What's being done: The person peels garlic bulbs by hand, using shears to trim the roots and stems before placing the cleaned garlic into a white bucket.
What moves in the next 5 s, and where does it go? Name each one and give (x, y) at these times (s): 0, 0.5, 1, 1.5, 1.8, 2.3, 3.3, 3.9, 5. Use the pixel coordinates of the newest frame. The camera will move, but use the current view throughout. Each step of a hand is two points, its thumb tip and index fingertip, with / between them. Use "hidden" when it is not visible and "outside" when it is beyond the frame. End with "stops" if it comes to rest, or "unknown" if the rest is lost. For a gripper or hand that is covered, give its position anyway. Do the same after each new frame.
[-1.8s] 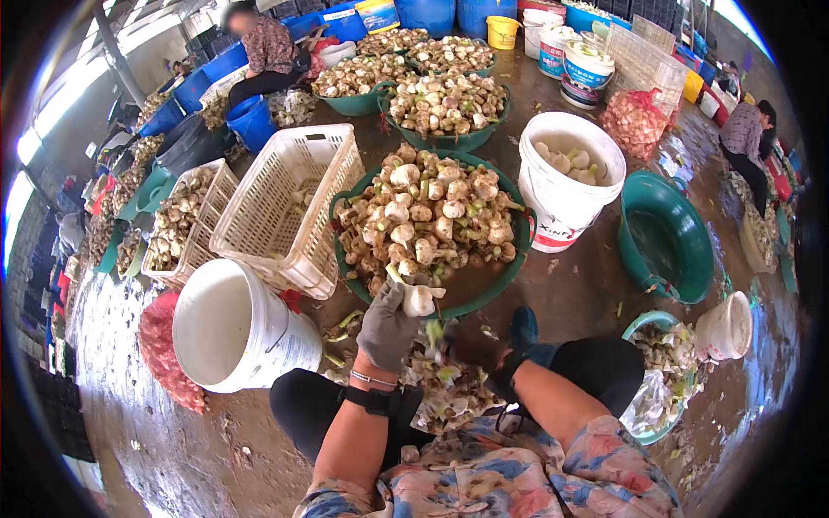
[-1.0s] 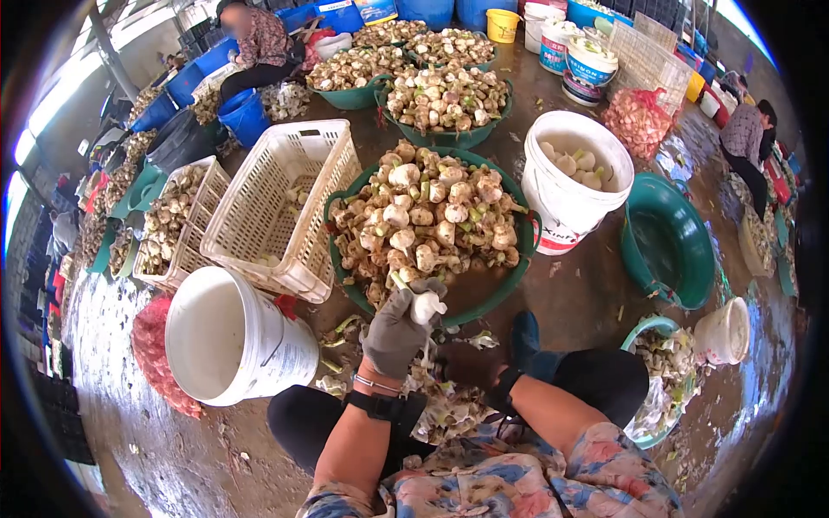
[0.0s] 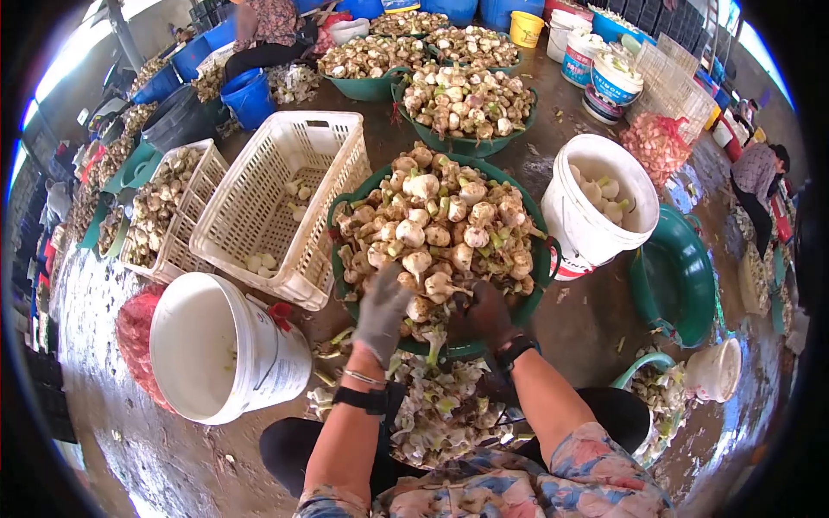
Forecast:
small red and black shears: (464, 300) (466, 346) (461, 364) (459, 376) (469, 381) (444, 408) (437, 402) hidden (467, 368)
garlic bulb: (418, 308) (443, 352) (434, 371) (427, 366) (439, 378) (417, 361) (396, 328) (273, 213) hidden
left hand: (405, 290)/(393, 266) (460, 373)/(443, 330) (425, 374)/(441, 369) (401, 346)/(433, 353) (441, 369)/(436, 354) (397, 346)/(419, 339) (366, 308)/(387, 298) (360, 281)/(377, 277) (454, 388)/(440, 348)
right hand: (465, 301)/(465, 282) (459, 337)/(457, 334) (469, 360)/(465, 350) (458, 368)/(446, 363) (460, 376)/(451, 370) (440, 421)/(436, 404) (436, 401)/(434, 392) (431, 374)/(428, 361) (459, 369)/(451, 362)

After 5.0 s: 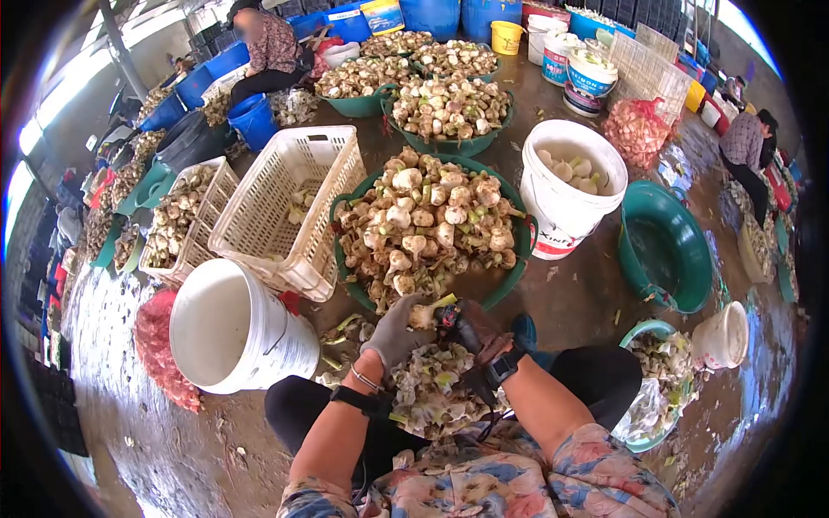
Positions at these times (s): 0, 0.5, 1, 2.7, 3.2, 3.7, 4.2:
small red and black shears: (447, 316) (440, 317) (460, 317) (450, 296) (456, 311) (448, 314) (459, 324)
garlic bulb: hidden hidden hidden (428, 298) (425, 312) (420, 306) (429, 319)
left hand: (436, 333)/(422, 300) (402, 310)/(415, 306) (404, 313)/(422, 305) (443, 315)/(421, 282) (440, 330)/(421, 291) (416, 303)/(428, 303) (421, 307)/(427, 305)
right hand: (440, 316)/(433, 312) (433, 314)/(429, 311) (454, 325)/(453, 316) (446, 288)/(436, 283) (446, 316)/(437, 306) (439, 321)/(440, 297) (451, 321)/(449, 307)

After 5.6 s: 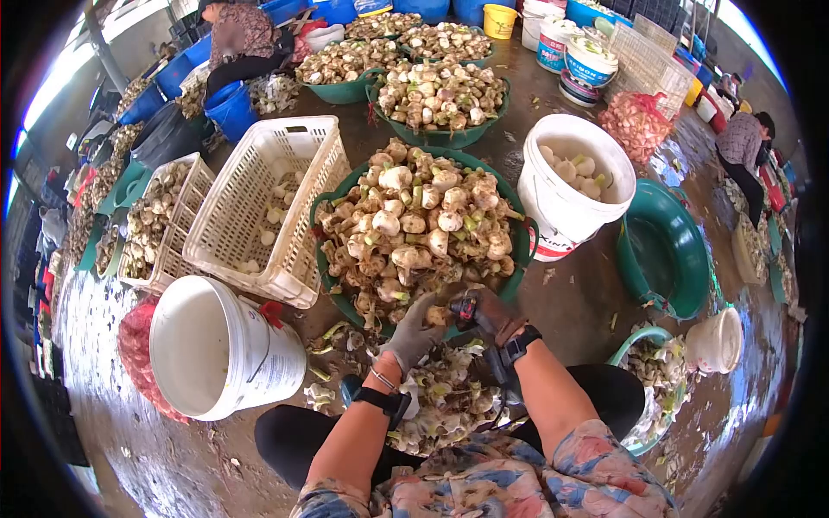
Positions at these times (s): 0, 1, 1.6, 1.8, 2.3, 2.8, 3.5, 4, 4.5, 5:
small red and black shears: (462, 310) (458, 339) (442, 383) (447, 363) (458, 352) (436, 375) (429, 376) (463, 331) (462, 336) (434, 340)
garlic bulb: (437, 316) (427, 359) (446, 373) (431, 352) (430, 358) (439, 367) (403, 316) (414, 313) (431, 338) (307, 234)
left hand: (443, 326)/(428, 291) (421, 349)/(418, 339) (419, 343)/(436, 335) (406, 328)/(422, 321) (435, 346)/(438, 327) (413, 335)/(430, 332) (390, 302)/(404, 300) (409, 308)/(418, 298) (413, 324)/(427, 306) (290, 248)/(317, 232)
right hand: (460, 306)/(456, 304) (454, 336)/(446, 330) (439, 381)/(443, 374) (443, 373)/(440, 373) (451, 339)/(442, 340) (435, 383)/(434, 381) (423, 379)/(416, 361) (451, 332)/(450, 317) (459, 332)/(458, 328) (435, 342)/(435, 329)

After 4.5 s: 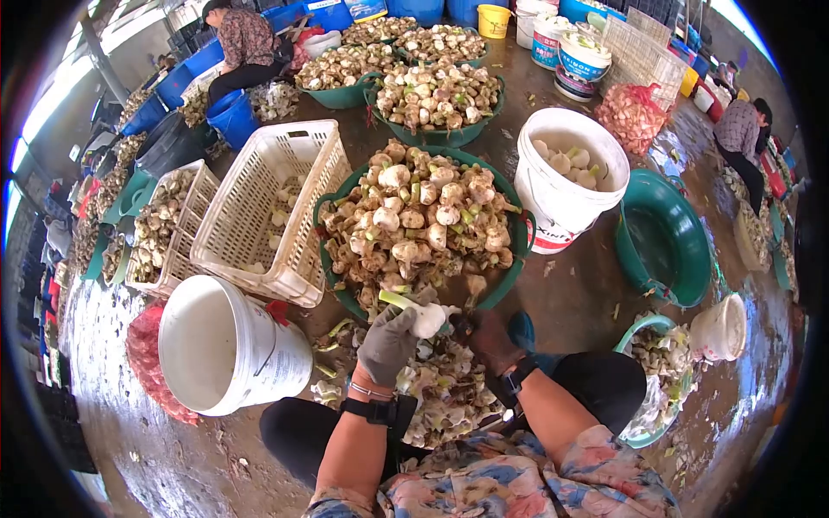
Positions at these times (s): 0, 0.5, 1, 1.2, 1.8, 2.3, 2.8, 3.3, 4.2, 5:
small red and black shears: (462, 325) (436, 331) (465, 291) (468, 292) (450, 321) (458, 326) stops
garlic bulb: (427, 320) (309, 224) (248, 220) (248, 220) hidden hidden hidden hidden hidden hidden
garlic bulb: hidden hidden hidden (436, 296) (421, 321) (424, 329) (434, 328) (440, 325) (440, 328) (439, 337)
left hand: (412, 310)/(425, 294) (294, 240)/(318, 225) (379, 266)/(379, 258) (435, 302)/(425, 270) (431, 330)/(423, 304) (428, 337)/(432, 320) (418, 321)/(444, 328) (428, 311)/(453, 325) (420, 317)/(458, 333) (439, 331)/(438, 314)
right hand: (459, 322)/(458, 318) (436, 333)/(436, 321) (459, 295)/(467, 289) (461, 288)/(455, 285) (443, 316)/(442, 314) (448, 320)/(440, 315) (463, 309)/(448, 306) (457, 321)/(451, 317) (459, 318)/(455, 315) (454, 333)/(454, 324)

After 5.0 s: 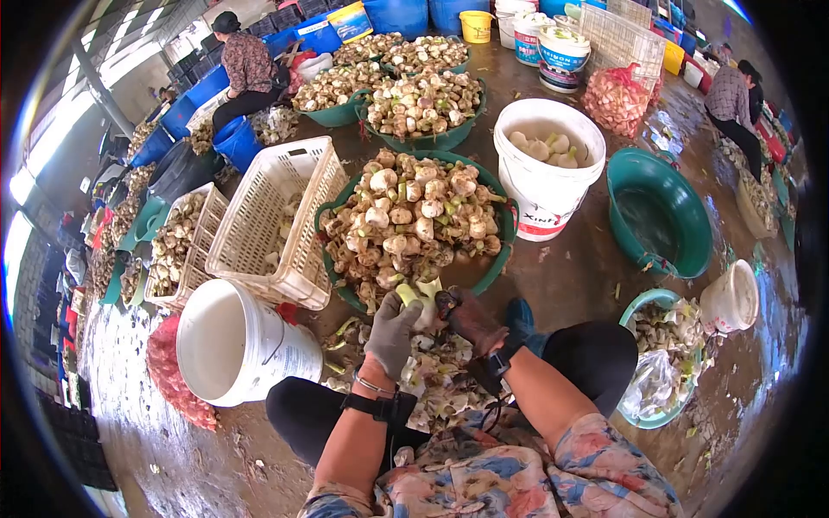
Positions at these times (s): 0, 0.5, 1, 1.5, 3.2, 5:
small red and black shears: (444, 303) (443, 321) (442, 321) (447, 316) (426, 335) hidden
garlic bulb: (421, 312) (411, 303) (416, 324) (411, 312) (394, 297) hidden
left hand: (416, 302)/(416, 289) (390, 294)/(404, 280) (415, 309)/(419, 295) (405, 305)/(409, 292) (381, 286)/(390, 281) (418, 234)/(392, 207)
right hand: (437, 309)/(437, 302) (434, 342)/(430, 336) (436, 311)/(429, 314) (434, 310)/(432, 309) (423, 344)/(421, 341) (427, 223)/(423, 231)

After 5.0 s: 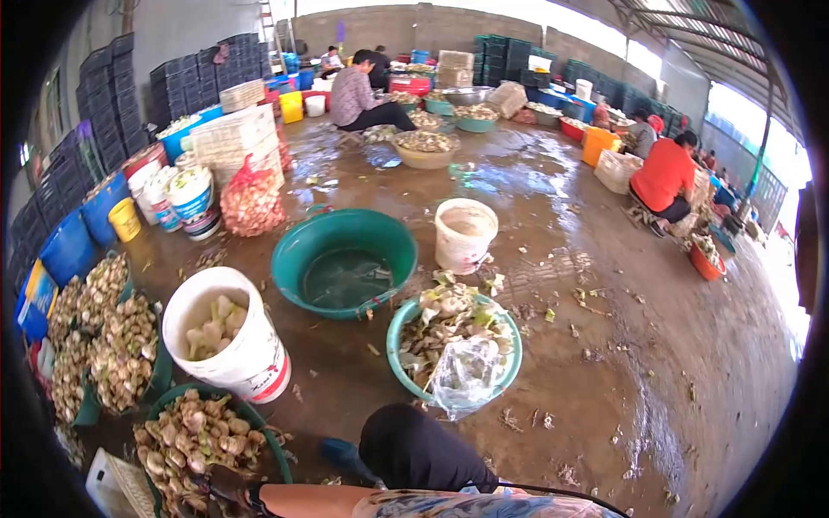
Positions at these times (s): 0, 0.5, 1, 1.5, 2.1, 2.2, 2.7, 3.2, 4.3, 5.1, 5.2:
small red and black shears: hidden hidden hidden outside outside outside (294, 514) outside outside (260, 507) (260, 500)
garlic bulb: hidden hidden hidden outside outside outside outside outside outside (117, 421) (117, 421)

